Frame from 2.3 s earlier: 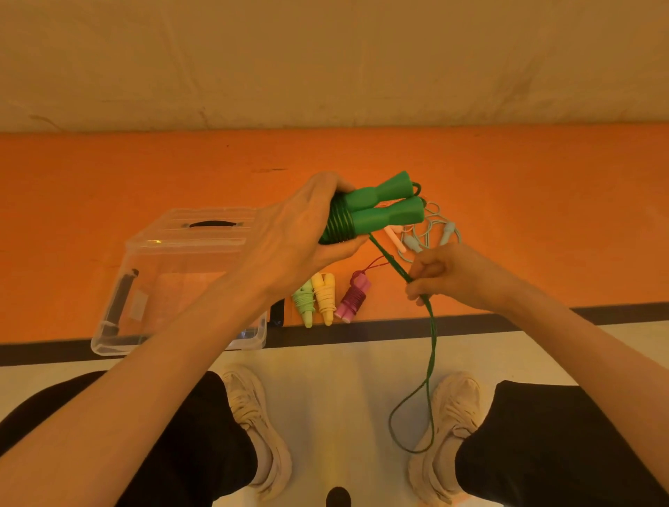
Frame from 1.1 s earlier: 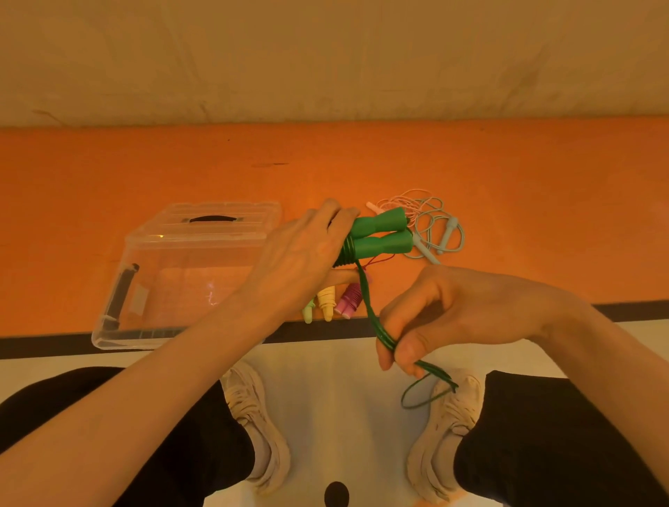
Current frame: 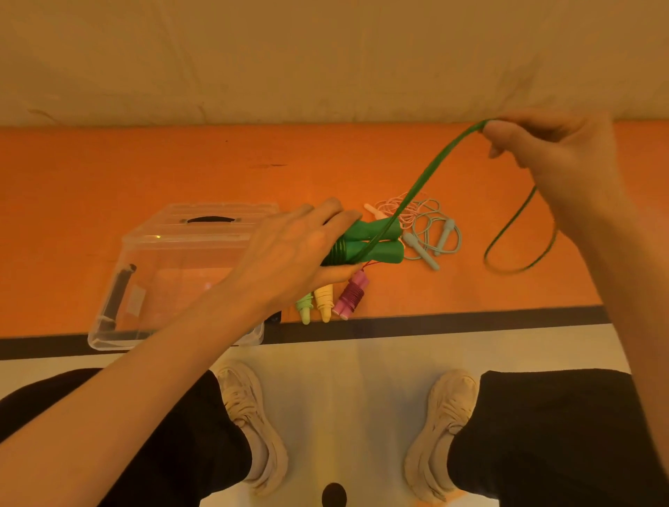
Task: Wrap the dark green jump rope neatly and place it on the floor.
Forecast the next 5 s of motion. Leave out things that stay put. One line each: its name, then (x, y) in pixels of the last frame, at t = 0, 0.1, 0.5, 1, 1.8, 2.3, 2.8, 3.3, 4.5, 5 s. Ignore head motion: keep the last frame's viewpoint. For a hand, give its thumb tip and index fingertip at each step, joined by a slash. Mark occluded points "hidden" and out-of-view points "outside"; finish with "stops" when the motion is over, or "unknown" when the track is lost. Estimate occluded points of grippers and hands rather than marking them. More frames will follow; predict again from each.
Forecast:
dark green jump rope: (347, 246) (347, 248) (364, 268) (372, 287) (362, 282) (355, 291) (330, 233) (318, 219) (337, 241) (320, 237)
left hand: (363, 264)/(353, 214) (365, 265)/(356, 213) (378, 284)/(379, 194) (387, 309)/(406, 251) (376, 295)/(386, 243) (371, 306)/(384, 253) (354, 253)/(346, 189) (344, 234)/(336, 174) (360, 263)/(358, 206) (340, 246)/(341, 203)
right hand: (491, 120)/(490, 125) (471, 112)/(468, 111) (416, 128)/(417, 123) (403, 152)/(404, 147) (407, 174)/(410, 178) (440, 192)/(437, 181) (440, 224)/(438, 222) (411, 333)/(412, 335) (408, 315)/(389, 322) (528, 238)/(494, 237)

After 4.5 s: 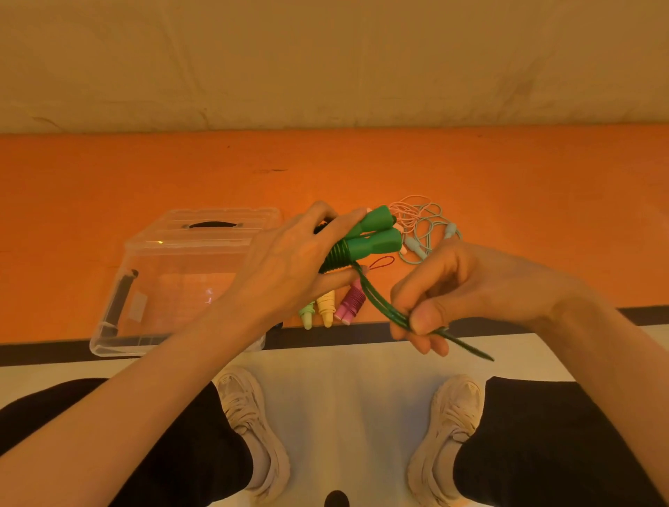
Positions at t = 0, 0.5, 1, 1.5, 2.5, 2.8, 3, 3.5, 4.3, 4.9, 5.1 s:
dark green jump rope: (340, 249) (322, 244) (364, 275) (365, 280) (330, 232) (332, 233) (336, 237) (334, 234) (338, 250) (359, 274) (358, 280)
left hand: (362, 270)/(360, 212) (342, 253)/(343, 210) (384, 299)/(382, 200) (383, 300)/(385, 245) (352, 247)/(337, 202) (352, 255)/(346, 200) (349, 258)/(343, 202) (353, 258)/(339, 198) (362, 263)/(345, 222) (378, 295)/(384, 236) (374, 306)/(388, 250)
right hand: (412, 323)/(393, 331) (531, 246)/(497, 244) (409, 149)/(407, 160) (391, 186)/(394, 197) (379, 319)/(381, 326) (396, 314)/(388, 326) (382, 312)/(375, 325) (365, 300)/(370, 322) (446, 152)/(439, 153) (392, 174)/(388, 169) (386, 183)/(381, 178)

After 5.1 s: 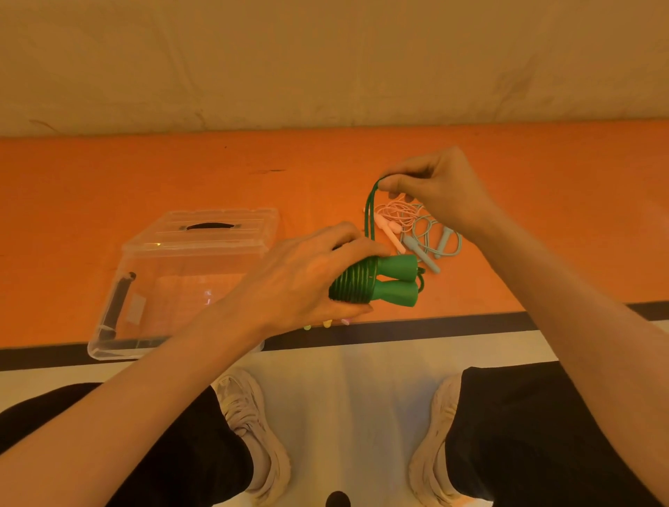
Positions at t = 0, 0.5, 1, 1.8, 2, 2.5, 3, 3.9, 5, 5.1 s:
dark green jump rope: (355, 280) (325, 235) (305, 217) (313, 225) (311, 231) (321, 254) (322, 237) (321, 230) (328, 252) (322, 246)
left hand: (371, 306)/(385, 249) (356, 252)/(350, 202) (340, 233)/(320, 186) (353, 233)/(326, 194) (347, 236)/(324, 224) (355, 255)/(336, 248) (358, 256)/(340, 234) (361, 245)/(349, 199) (365, 269)/(347, 231) (364, 265)/(340, 226)
right hand: (382, 181)/(377, 177) (420, 210)/(409, 207) (380, 276)/(370, 282) (363, 220)/(336, 257) (387, 202)/(369, 207) (324, 244)/(309, 221) (342, 239)/(340, 223) (370, 235)/(362, 233) (443, 154)/(426, 173) (421, 157)/(408, 181)

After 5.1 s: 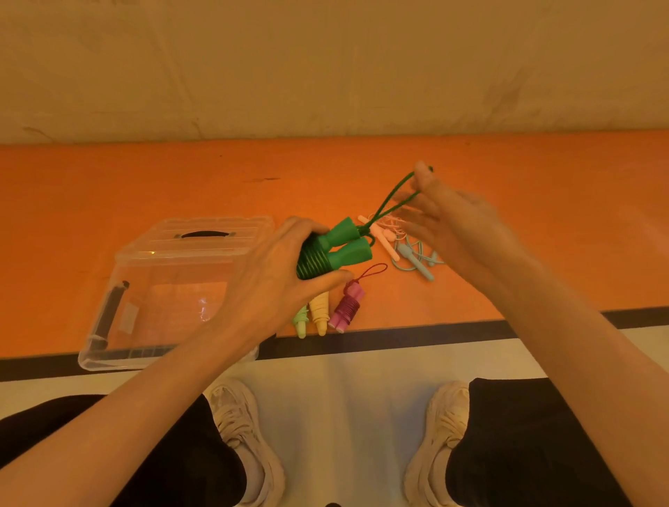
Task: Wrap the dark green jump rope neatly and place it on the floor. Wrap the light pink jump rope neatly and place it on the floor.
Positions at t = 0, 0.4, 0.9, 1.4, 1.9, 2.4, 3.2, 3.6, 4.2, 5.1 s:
dark green jump rope: (316, 257) (349, 272) (350, 269) (324, 325) (307, 368) (292, 372) stops
left hand: (357, 275)/(334, 236) (363, 310)/(359, 231) (367, 285)/(357, 222) (310, 319)/(308, 302) (298, 355)/(293, 341) (286, 362)/(279, 347) (302, 327)/(305, 318) (344, 280)/(349, 273) (373, 242)/(378, 236) (367, 242)/(370, 241)
right hand: (412, 170)/(400, 192) (371, 217)/(367, 217) (362, 210)/(361, 210) (322, 300)/(319, 298) (311, 346)/(311, 344) (301, 354)/(299, 348) (329, 320)/(330, 319) (384, 264)/(384, 268) (394, 258)/(393, 252) (379, 256)/(387, 250)

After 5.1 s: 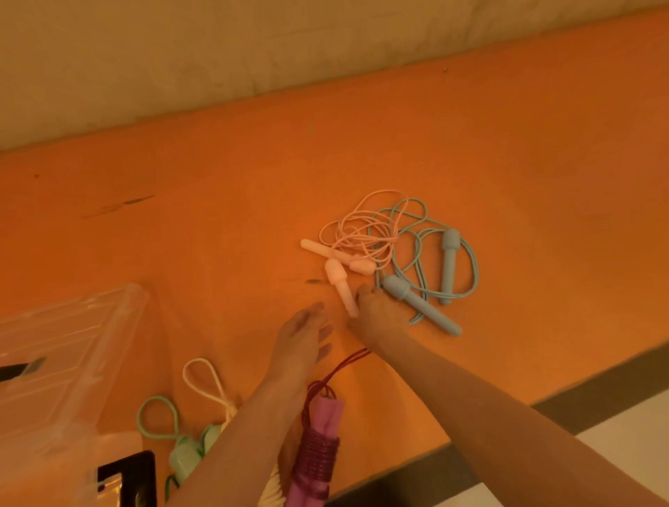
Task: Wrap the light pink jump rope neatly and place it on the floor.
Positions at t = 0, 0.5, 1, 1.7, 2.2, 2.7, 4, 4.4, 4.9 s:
light pink jump rope: (350, 261) (320, 259) (304, 266) (300, 376) (252, 472) hidden hidden hidden hidden
left hand: (324, 309)/(329, 302) (306, 277)/(316, 282) (284, 265)/(290, 274) (319, 373)/(336, 374) unknown
right hand: (353, 310)/(364, 292) (326, 335)/(315, 311) (348, 302)/(344, 289) (323, 446)/(289, 410) outside/(421, 300) unknown

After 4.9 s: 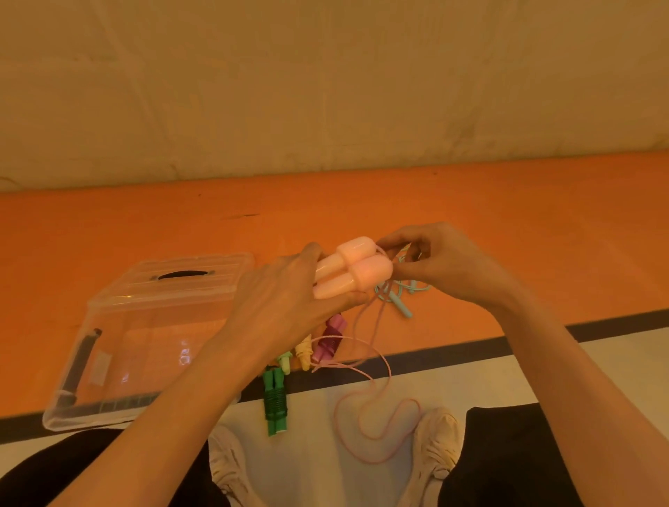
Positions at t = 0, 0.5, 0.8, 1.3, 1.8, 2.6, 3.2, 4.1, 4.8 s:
light pink jump rope: (348, 269) (348, 248) (342, 244) (347, 251) (346, 252) (357, 234) (373, 238) (362, 234) (347, 239)
left hand: (369, 295)/(326, 269) (352, 273)/(326, 233) (344, 274)/(323, 226) (354, 285)/(331, 270) (354, 281)/(333, 278) (361, 266)/(340, 256) (369, 279)/(356, 250) (357, 256)/(351, 265) (347, 266)/(330, 257)
right hand: (380, 270)/(370, 248) (381, 245)/(383, 239) (378, 247)/(382, 239) (392, 236)/(389, 228) (393, 236)/(389, 233) (402, 240)/(389, 212) (378, 213)/(367, 215) (383, 215)/(351, 235) (338, 300)/(339, 301)

